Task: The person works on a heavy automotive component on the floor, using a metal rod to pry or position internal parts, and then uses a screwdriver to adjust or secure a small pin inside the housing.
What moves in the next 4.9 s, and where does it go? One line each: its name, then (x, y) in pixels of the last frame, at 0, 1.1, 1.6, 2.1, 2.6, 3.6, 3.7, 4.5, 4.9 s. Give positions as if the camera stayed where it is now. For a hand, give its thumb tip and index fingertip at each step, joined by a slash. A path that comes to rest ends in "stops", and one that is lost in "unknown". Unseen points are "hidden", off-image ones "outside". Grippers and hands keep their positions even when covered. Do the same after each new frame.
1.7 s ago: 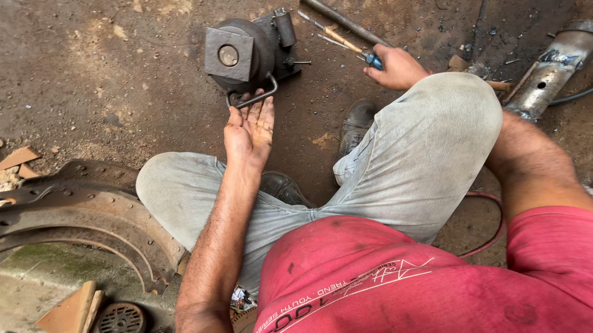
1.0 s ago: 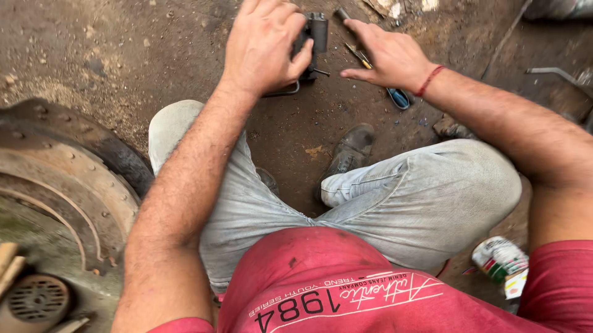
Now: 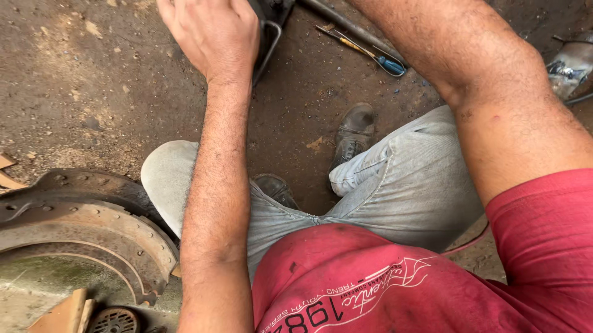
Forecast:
dark hydraulic bottle jack: (262, 23) (264, 28) (266, 21) (260, 14) (266, 17) (261, 31) (264, 30) (252, 36) (247, 32)
metal rod: (350, 28) outside (372, 13) (369, 1) (412, 6) (409, 62) (390, 65) (309, 79) (302, 57)
left hand: outside (232, 24)/(248, 6) (227, 6)/outside (230, 7)/outside (241, 7)/outside (240, 2)/outside (245, 5)/outside (236, 5)/outside outside

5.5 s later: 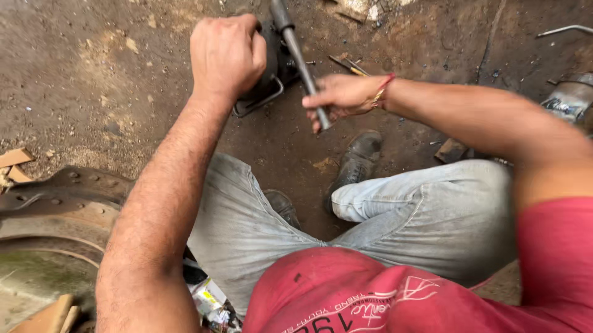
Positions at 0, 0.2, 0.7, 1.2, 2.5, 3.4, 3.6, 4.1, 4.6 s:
dark hydraulic bottle jack: (266, 63) (267, 63) (276, 58) (282, 59) (266, 63) (276, 56) (279, 51) (268, 55) (272, 63)
metal rod: (302, 67) (294, 58) (294, 55) (297, 53) (294, 62) (299, 50) (331, 36) (298, 3) (294, 38)
left hand: (250, 35)/(245, 46) (251, 36)/(245, 44) (257, 36)/(253, 36) (259, 33)/(258, 34) (247, 40)/(249, 38) (270, 36)/(265, 32) (285, 8)/outside (279, 9)/outside (259, 38)/(252, 43)
right hand: (305, 97)/(314, 102) (307, 103)/(316, 108) (305, 103)/(310, 111) (306, 96)/(307, 108) (302, 99)/(305, 98) (320, 87)/(328, 97) (298, 79)/(318, 68) (305, 63)/(322, 76) (307, 89)/(314, 97)

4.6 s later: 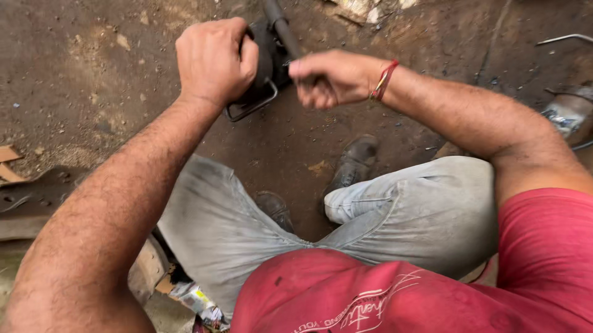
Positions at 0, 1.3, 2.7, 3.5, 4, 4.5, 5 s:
dark hydraulic bottle jack: (259, 63) (271, 65) (273, 66) (274, 67) (260, 68) stops
metal rod: (287, 39) (301, 51) (295, 59) (288, 73) (295, 72) (292, 66) (299, 70)
left hand: (245, 39)/(239, 44) (255, 45)/(251, 43) (264, 35)/(263, 39) (266, 40)/(269, 41) (249, 35)/(248, 37) stops
right hand: (301, 88)/(310, 96) (313, 86)/(314, 102) (313, 109)/(320, 102) (307, 115)/(313, 103) (311, 108)/(322, 99) (312, 109)/(323, 102) (305, 107)/(315, 113)

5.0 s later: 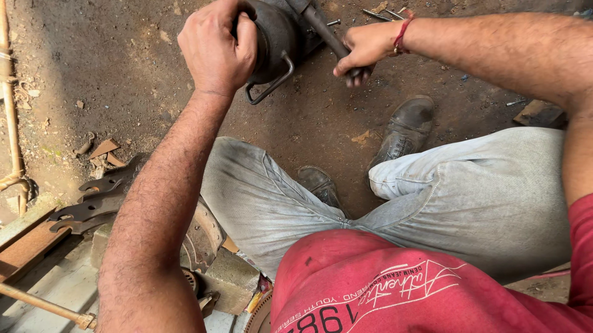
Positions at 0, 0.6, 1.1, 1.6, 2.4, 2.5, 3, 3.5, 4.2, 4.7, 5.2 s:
dark hydraulic bottle jack: (271, 41) (276, 39) (256, 38) (262, 41) (263, 39) (263, 36) stops
metal rod: (322, 28) (325, 31) (319, 25) (322, 27) (326, 29) (327, 29) (323, 14) (311, 9) (311, 12) (315, 15) (312, 9)
left hand: (238, 18)/(244, 15) (244, 15)/(238, 28) (197, 56)/(206, 55) (227, 65)/(235, 77) (228, 66)/(230, 80) (227, 68)/(226, 81) (178, 22)/(195, 43) outside/(235, 19) outside/(244, 24) stops
right hand: (334, 72)/(348, 76) (338, 69)/(355, 69) (339, 61)/(355, 54) (343, 65)/(361, 55) (336, 70)/(353, 68) (338, 71)/(355, 70) (339, 70)/(354, 62) (316, 71)/(327, 85) (338, 89)/(356, 88) stops

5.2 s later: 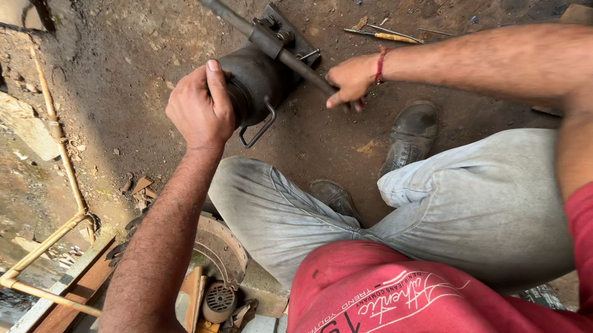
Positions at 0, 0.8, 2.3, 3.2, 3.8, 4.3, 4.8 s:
dark hydraulic bottle jack: (250, 81) (254, 81) (251, 77) (252, 80) (250, 83) (238, 82) (248, 78)
blue-handled screwdriver with yellow shaft: (397, 38) (397, 38) (397, 38) (397, 38) (398, 43) (381, 27) (384, 14)
left hand: (213, 61)/(222, 79) (214, 59)/(222, 78) (211, 53)/(221, 75) (203, 56)/(219, 76) (200, 59)/(215, 78) (179, 49)/(207, 65) (185, 45)/(215, 59)
right hand: (326, 112)/(343, 107) (298, 113)/(311, 119) (331, 89)/(341, 81) (354, 31)/(369, 16) (395, 49)/(403, 27) (392, 29)/(396, 21) (345, 19)/(355, 12)

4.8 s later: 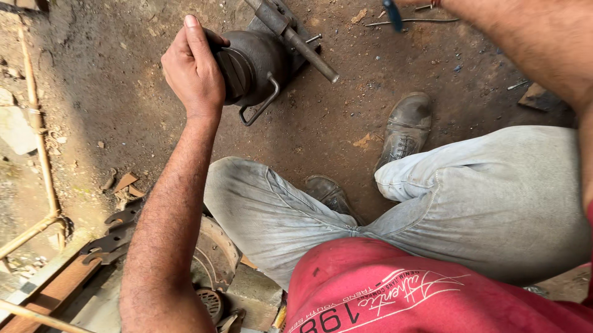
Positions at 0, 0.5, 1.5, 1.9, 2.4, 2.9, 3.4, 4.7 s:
dark hydraulic bottle jack: (250, 65) (237, 74) (243, 70) stops
blue-handled screwdriver with yellow shaft: (391, 11) (309, 100) (254, 194) (258, 192) (254, 194) (258, 194) (256, 193) (256, 183)
left hand: (190, 21)/(218, 41) (169, 36)/(203, 39) (288, 81)/(306, 75) (287, 74)/(312, 79) (284, 76)/(307, 82) (287, 74)/(313, 75) (288, 73)/(307, 73) (288, 65)/(309, 62)
right hand: (348, 17)/(358, 13) (299, 87)/(320, 94) (298, 90)/(310, 109) (303, 90)/(319, 98) (305, 90)/(320, 106) (301, 91)/(321, 107) (303, 99)/(311, 101) (300, 94)/(318, 97)

